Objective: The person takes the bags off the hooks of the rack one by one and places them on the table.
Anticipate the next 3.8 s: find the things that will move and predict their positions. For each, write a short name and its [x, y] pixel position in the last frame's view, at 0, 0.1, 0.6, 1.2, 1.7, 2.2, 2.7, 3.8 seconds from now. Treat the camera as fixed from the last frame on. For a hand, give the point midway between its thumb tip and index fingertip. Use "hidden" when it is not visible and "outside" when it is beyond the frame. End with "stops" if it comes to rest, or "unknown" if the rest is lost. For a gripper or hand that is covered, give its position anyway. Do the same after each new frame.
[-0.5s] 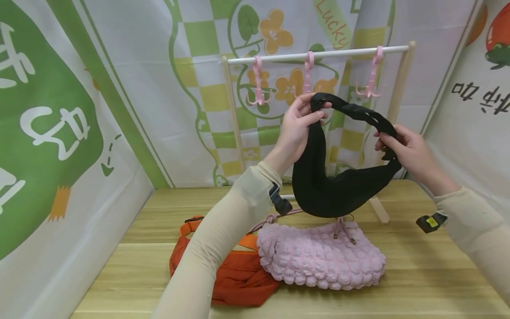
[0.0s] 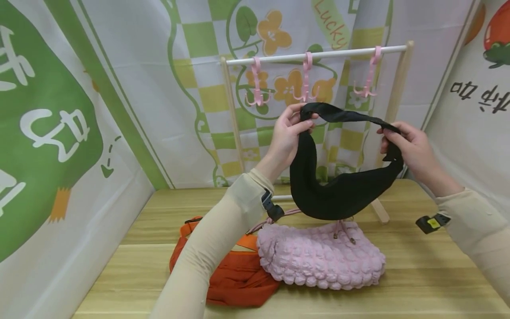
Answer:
black crescent shoulder bag: [341, 196] [343, 197] [348, 198] [351, 198] [348, 198] [350, 198] [353, 201] [356, 200]
left hand: [303, 115] [303, 117] [303, 123] [298, 127] [290, 129] [285, 130] [284, 136] [286, 139]
right hand: [372, 134] [374, 133] [382, 132] [386, 136] [385, 136] [387, 132] [393, 132] [396, 141]

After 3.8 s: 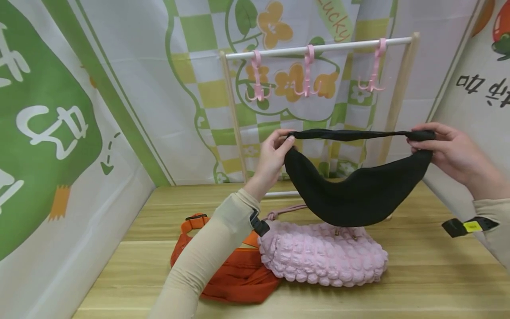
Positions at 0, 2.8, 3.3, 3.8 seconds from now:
black crescent shoulder bag: [359, 198] [414, 223] [421, 231] hidden
left hand: [287, 135] [339, 163] [342, 170] unknown

